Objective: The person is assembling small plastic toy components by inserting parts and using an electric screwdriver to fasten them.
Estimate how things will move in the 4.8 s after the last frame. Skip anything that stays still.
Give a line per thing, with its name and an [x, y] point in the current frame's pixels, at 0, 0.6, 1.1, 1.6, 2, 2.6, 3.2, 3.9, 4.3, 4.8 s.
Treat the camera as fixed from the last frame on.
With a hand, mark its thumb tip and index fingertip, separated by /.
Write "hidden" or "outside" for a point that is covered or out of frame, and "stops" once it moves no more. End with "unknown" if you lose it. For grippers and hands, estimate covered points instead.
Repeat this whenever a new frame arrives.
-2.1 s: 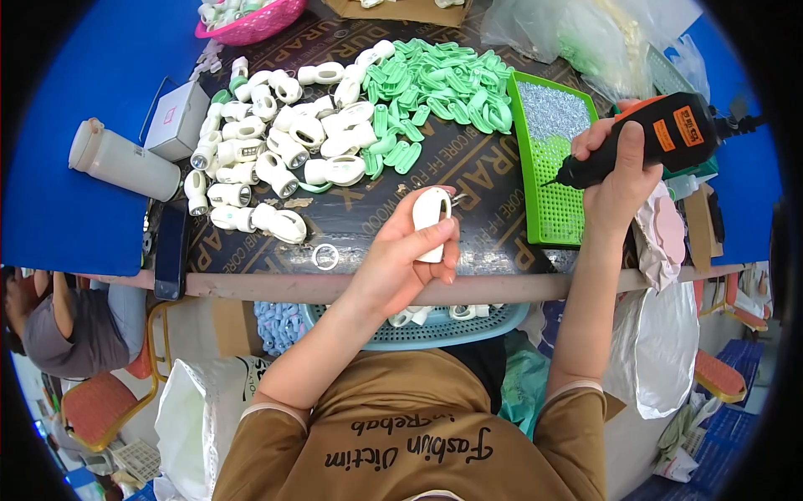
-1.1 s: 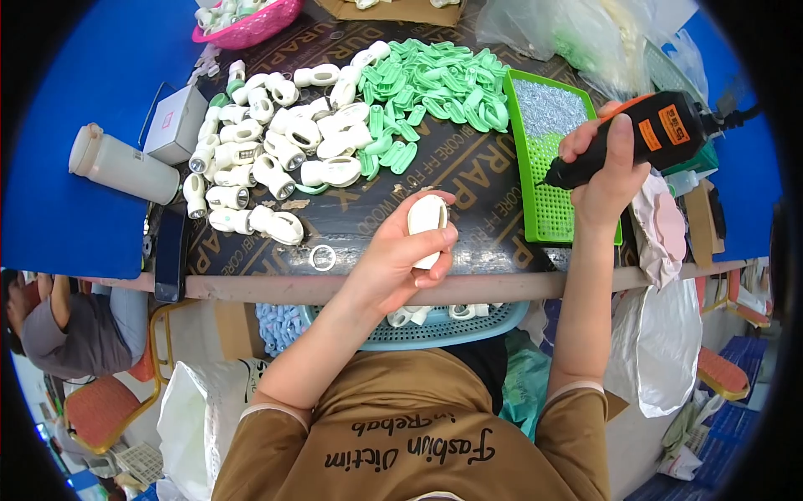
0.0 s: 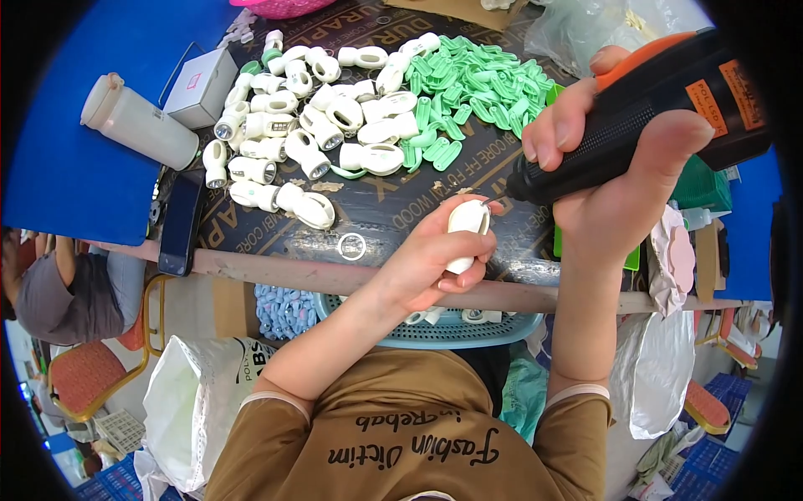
black and orange electric screwdriver: [646, 119] [626, 122] [642, 147] [704, 191] [675, 168] [664, 164] [666, 165] [636, 86] [606, 73] [598, 75]
white keychain flashlight: [467, 233] [462, 238] [463, 239] [484, 233] [472, 231] stops
white keychain flashlight: [371, 158] [371, 158] [371, 158] [371, 158] [393, 159] [438, 188] [433, 205] [443, 218] stops
left hand: [490, 244]/[495, 210] [487, 247]/[489, 217] [489, 246]/[487, 213] [485, 255]/[481, 205] [379, 170]/[382, 150] [410, 155]/[453, 154] [446, 199]/[460, 174] [466, 230]/[474, 189] [465, 231]/[474, 190] [465, 232]/[474, 196]
right hand: [721, 156]/[585, 51] [628, 119]/[542, 85] [669, 162]/[566, 89] [751, 225]/[697, 143] [710, 185]/[658, 132] [697, 179]/[650, 127] [704, 181]/[653, 125] unknown

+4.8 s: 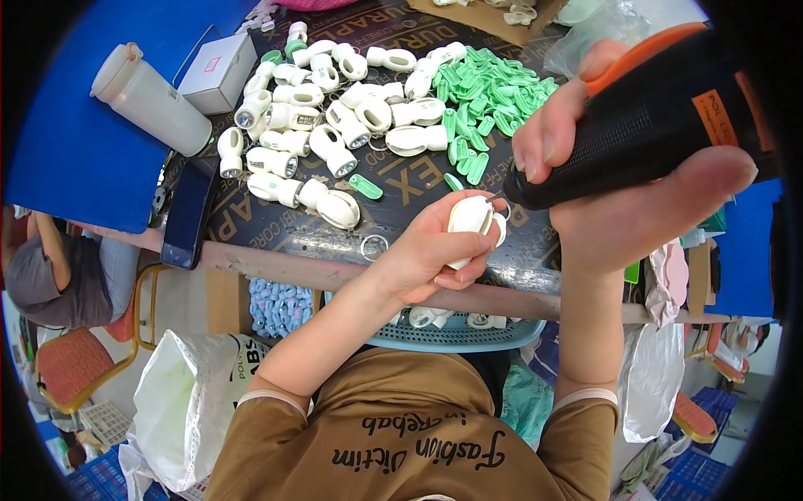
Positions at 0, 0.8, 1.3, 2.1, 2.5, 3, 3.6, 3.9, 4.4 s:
black and orange electric screwdriver: [646, 123] [662, 162] [714, 197] [681, 192] [673, 184] [670, 185] [705, 204] [693, 198] [674, 199]
white keychain flashlight: [469, 228] [464, 232] [464, 193] [441, 181] stops
white keychain flashlight: [415, 139] [415, 139] [415, 139] [445, 139] [451, 133] [492, 220] [491, 243] stops
left hand: [493, 240]/[499, 206] [486, 244]/[492, 208] [482, 210]/[469, 168] [432, 157]/[446, 129] [455, 153]/[455, 149] [512, 221]/[509, 193] [509, 246]/[516, 226] [507, 238]/[518, 226] [502, 238]/[513, 227]
right hand: [754, 215]/[585, 52] [746, 229]/[546, 98] [768, 295]/[718, 135] [710, 208]/[669, 164] [700, 197]/[657, 156] [694, 201]/[656, 155] unknown

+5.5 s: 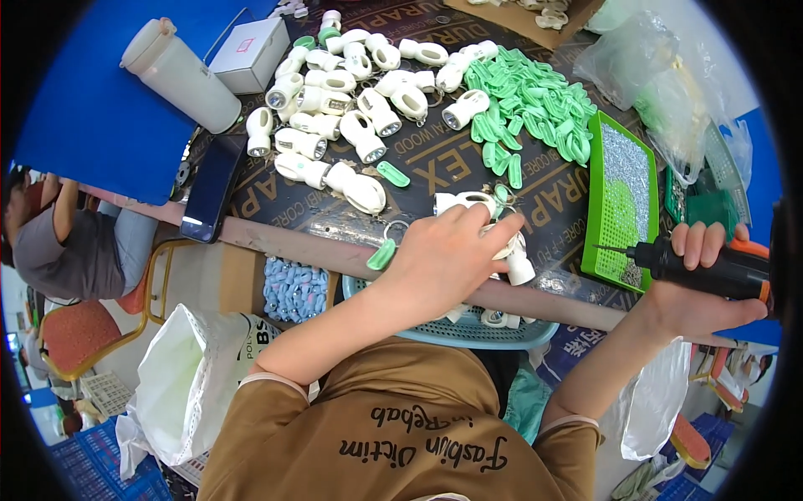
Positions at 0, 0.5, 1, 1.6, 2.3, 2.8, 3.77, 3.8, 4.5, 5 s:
black and orange electric screwdriver: [709, 269] [713, 277] [719, 277] [707, 225] [692, 198] [693, 201] [699, 207] [697, 205] [684, 210] [685, 232]
white keychain flashlight: [492, 238] [462, 231] stops
white keychain flashlight: [465, 109] [465, 109] [472, 95] [480, 76] [520, 265] stops
green plastic battery cover: [381, 254] [401, 235] [483, 214] [577, 191] stops
left hand: [502, 265]/[514, 224] [412, 255]/[412, 238] [526, 83]/[531, 63] [475, 92]/[484, 54] [526, 266]/[543, 241] [523, 280]/[539, 243] [524, 271]/[540, 237] [524, 271]/[540, 237] [529, 276]/[537, 240] [531, 275]/[538, 245]
right hand: [759, 328]/[735, 227] [750, 327]/[731, 241] [751, 323]/[731, 239] [735, 248]/[705, 190] [714, 216]/[677, 168] [713, 222]/[681, 170] [769, 315]/[689, 126] [768, 314]/[686, 124] [738, 310]/[638, 168] [742, 324]/[647, 178]

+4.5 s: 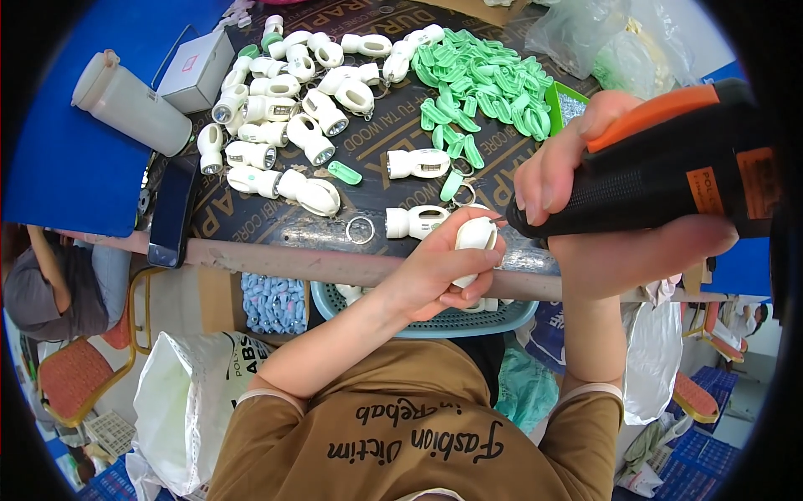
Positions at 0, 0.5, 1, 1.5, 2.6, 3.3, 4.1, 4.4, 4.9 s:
black and orange electric screwdriver: [652, 169] [656, 193] [694, 211] [694, 186] [671, 160] [695, 179] [675, 174] [669, 174] [663, 182]
white keychain flashlight: [473, 249] [476, 248] [487, 231] [454, 221] stops
white keychain flashlight: [398, 63] [398, 63] [398, 63] hidden [477, 191] [487, 244] [481, 249] stops
left hand: [496, 258]/[500, 220] [498, 256]/[501, 224] [510, 248]/[503, 213] [435, 78]/[421, 72] [462, 192]/[469, 172] [499, 249]/[506, 210] [500, 255]/[504, 217] [501, 255]/[503, 220] [498, 259]/[500, 228]
right hand: [727, 270]/[595, 130] [734, 286]/[606, 140] [757, 288]/[695, 129] [732, 224]/[693, 146] [696, 166]/[660, 136] [739, 203]/[691, 138] unknown

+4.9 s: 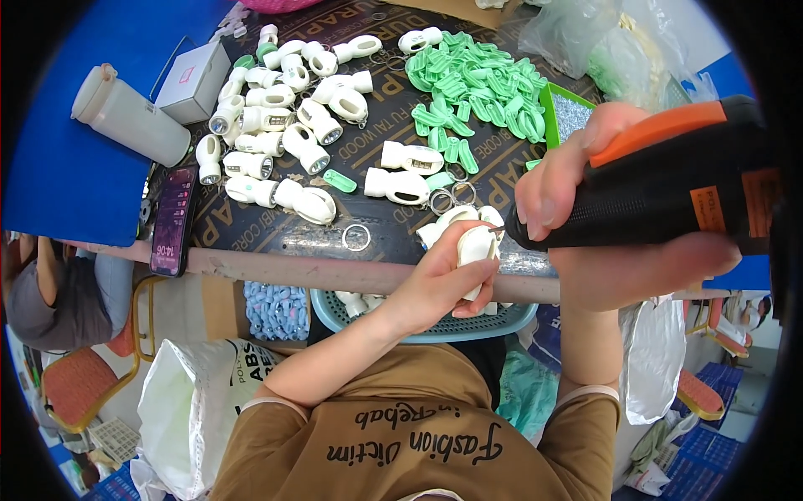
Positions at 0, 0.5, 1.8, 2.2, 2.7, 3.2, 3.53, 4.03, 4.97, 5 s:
black and orange electric screwdriver: [652, 182] [652, 188] [699, 189] [681, 168] [668, 163] [667, 162] [706, 197] [682, 221] [650, 195] [651, 195]
white keychain flashlight: [477, 258] [479, 259] [483, 181] stops
white keychain flashlight: [358, 49] [358, 49] [366, 42] [388, 10] [501, 254] [486, 258] [502, 271] [473, 244] stops
left hand: [494, 263]/[497, 232] [497, 265]/[496, 236] [361, 53]/[369, 33] outside [479, 239]/[515, 220] [474, 249]/[498, 220] [488, 251]/[507, 227] [490, 259]/[501, 226] stops
right hand: [719, 291]/[558, 124] [726, 306]/[606, 164] [739, 213]/[698, 153] [712, 179]/[671, 139] [696, 167]/[656, 136] [698, 166]/[659, 134] [761, 246]/[715, 154] unknown

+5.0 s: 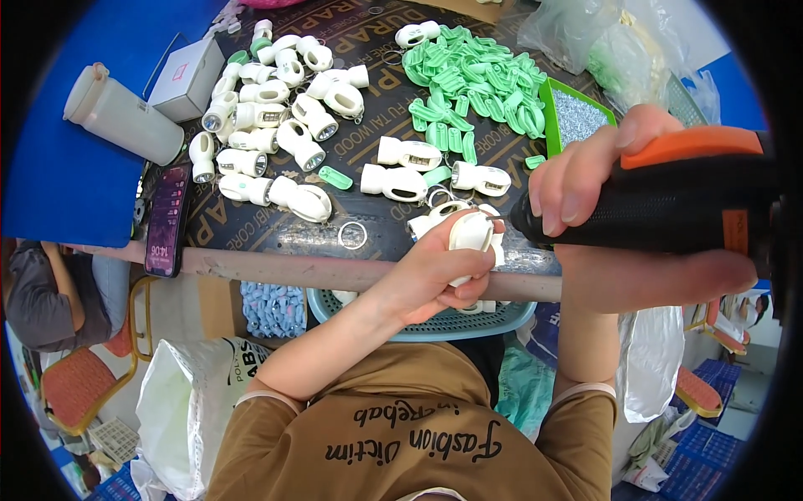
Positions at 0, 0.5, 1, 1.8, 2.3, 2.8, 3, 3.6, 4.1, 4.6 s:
black and orange electric screwdriver: [659, 197] [656, 225] [695, 253] [702, 199] [689, 170] [674, 172] [676, 174] [685, 171] [673, 191] [657, 177]
white keychain flashlight: [469, 244] [467, 246] [481, 243] [480, 204] stops
white keychain flashlight: [418, 34] [418, 34] [418, 34] [407, 37] [429, 15] [460, 236] [463, 248] [456, 249] [465, 250] [462, 252]
left hand: [494, 259]/[501, 230] [492, 261]/[500, 231] [503, 260]/[504, 236] [421, 29]/[415, 13] outside [423, 226]/[462, 215] [436, 242]/[461, 208] [448, 228]/[478, 235] [470, 255]/[492, 226] [466, 246]/[490, 229]
right hand: [748, 336]/[630, 121] [725, 326]/[624, 155] [749, 355]/[715, 146] [740, 226]/[697, 159] [721, 179]/[678, 136] [702, 179]/[662, 143] [704, 182]/[664, 145] [724, 184]/[681, 135] unknown

